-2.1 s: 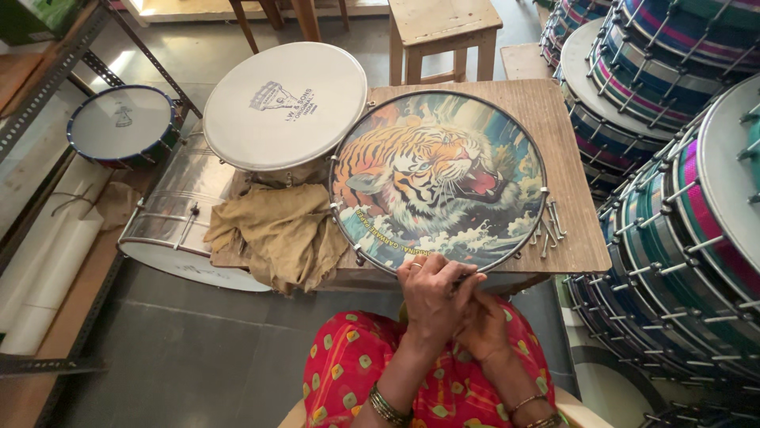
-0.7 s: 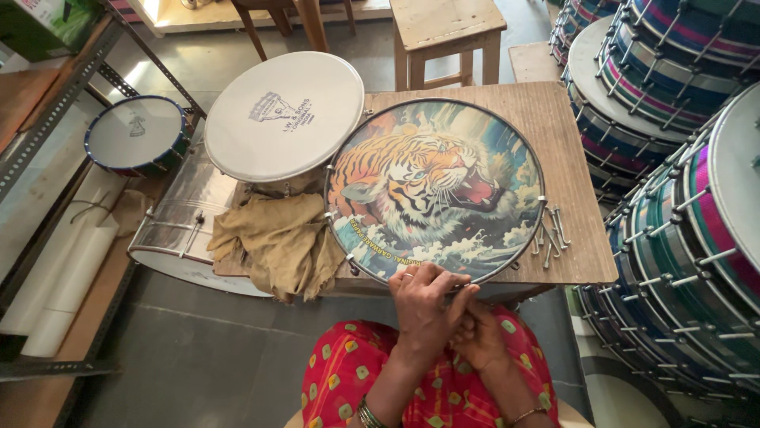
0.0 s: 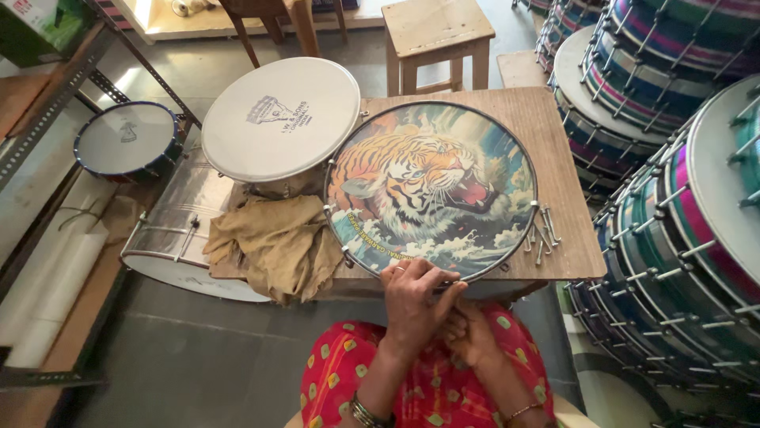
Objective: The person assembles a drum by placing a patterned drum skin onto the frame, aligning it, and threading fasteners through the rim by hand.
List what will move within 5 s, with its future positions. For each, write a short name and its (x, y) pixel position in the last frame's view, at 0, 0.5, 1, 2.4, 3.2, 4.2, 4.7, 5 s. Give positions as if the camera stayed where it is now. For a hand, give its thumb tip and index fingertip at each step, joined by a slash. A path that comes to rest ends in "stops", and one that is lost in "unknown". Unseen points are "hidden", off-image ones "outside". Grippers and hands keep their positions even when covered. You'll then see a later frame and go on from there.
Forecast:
drum with tiger-print skin: (430, 191) (432, 209) (425, 205) (429, 218) stops
long silver bolt: hidden hidden hidden hidden (450, 237) (425, 216) (421, 215) (429, 211)
left hand: (464, 285)/(454, 276) (407, 298)/(402, 286) (465, 293)/(468, 265) (463, 302)/(470, 272) (449, 248)/(445, 231) (435, 215)/(430, 218) (430, 215)/(428, 212) (428, 222)/(428, 211)
right hand: (460, 296)/(460, 310) (434, 306)/(434, 311) (474, 299)/(469, 303) (555, 227)/(560, 228) (451, 226)/(453, 211) (443, 238)/(439, 234) (440, 237)/(437, 237) (444, 229)/(440, 234)

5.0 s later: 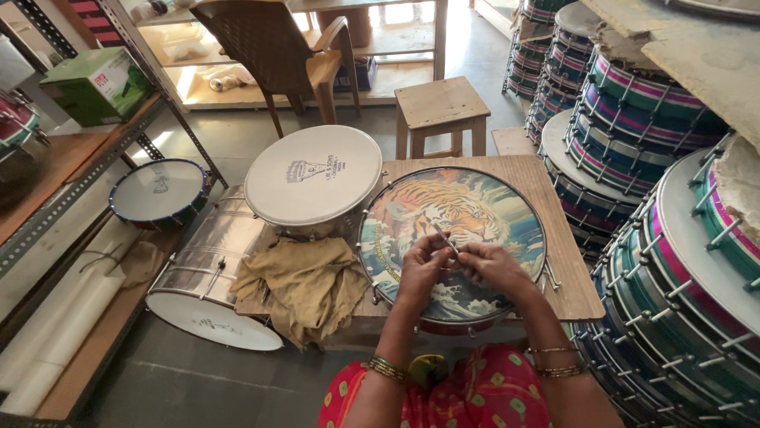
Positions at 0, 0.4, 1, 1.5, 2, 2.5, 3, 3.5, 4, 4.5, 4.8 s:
long silver bolt: (448, 241) (448, 257) (462, 247) (463, 247) (491, 261) (475, 315) (474, 310) (487, 310) hidden hidden hidden
left hand: (448, 248)/(448, 240) (444, 240)/(437, 247) (462, 252)/(459, 253) (463, 254)/(456, 253) (404, 272)/(401, 263) (370, 294)/(366, 285) (450, 304)/(447, 290) (480, 312)/(487, 298) (486, 316)/(486, 301) (486, 308)/(478, 299) (489, 306)/(480, 297)
right hand: (460, 259)/(456, 264) (457, 266)/(456, 262) (470, 232)/(463, 233) (465, 235)/(463, 235) (504, 247)/(500, 243) (485, 322)/(481, 311) (483, 320)/(480, 308) (487, 319)/(489, 319) (489, 332)/(485, 331) (477, 346)/(470, 345) (484, 339)/(481, 344)

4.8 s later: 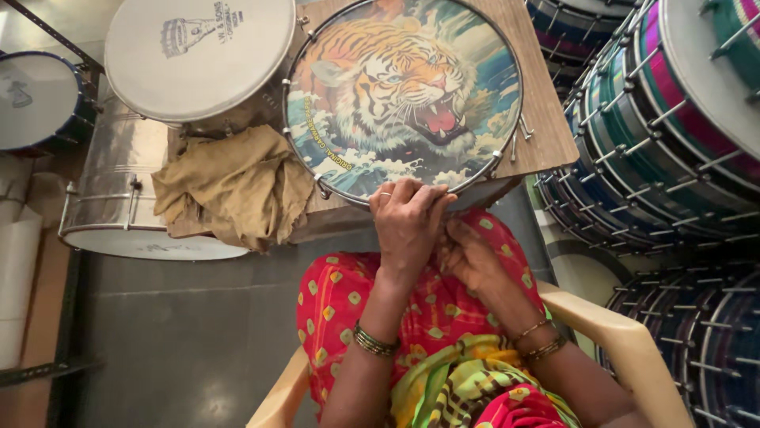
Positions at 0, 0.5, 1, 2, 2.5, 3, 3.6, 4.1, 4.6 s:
right hand: (452, 222)/(449, 227) (451, 214)/(441, 212) (450, 212)/(441, 209) (449, 210)/(432, 205) (450, 211)/(432, 205) (449, 210)/(435, 208) (448, 213)/(441, 214) (457, 215)/(449, 211) (452, 211)/(440, 211)

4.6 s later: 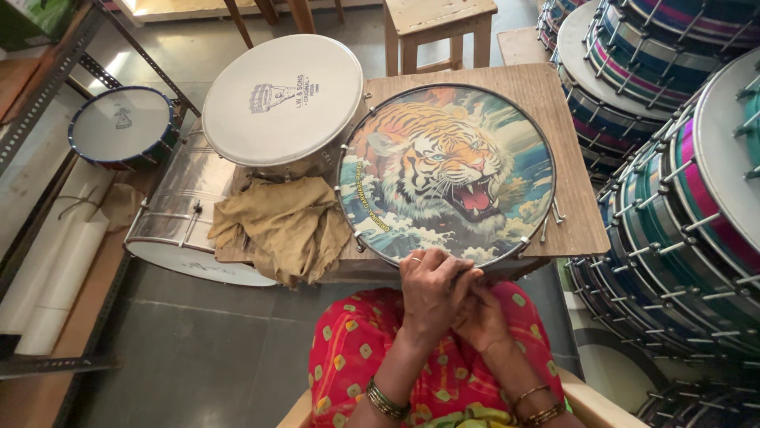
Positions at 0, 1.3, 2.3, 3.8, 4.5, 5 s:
right hand: (476, 279)/(464, 278) (473, 276)/(471, 301) (474, 282)/(466, 294) (485, 279)/(465, 274) (474, 276)/(462, 283) (477, 286)/(463, 281)

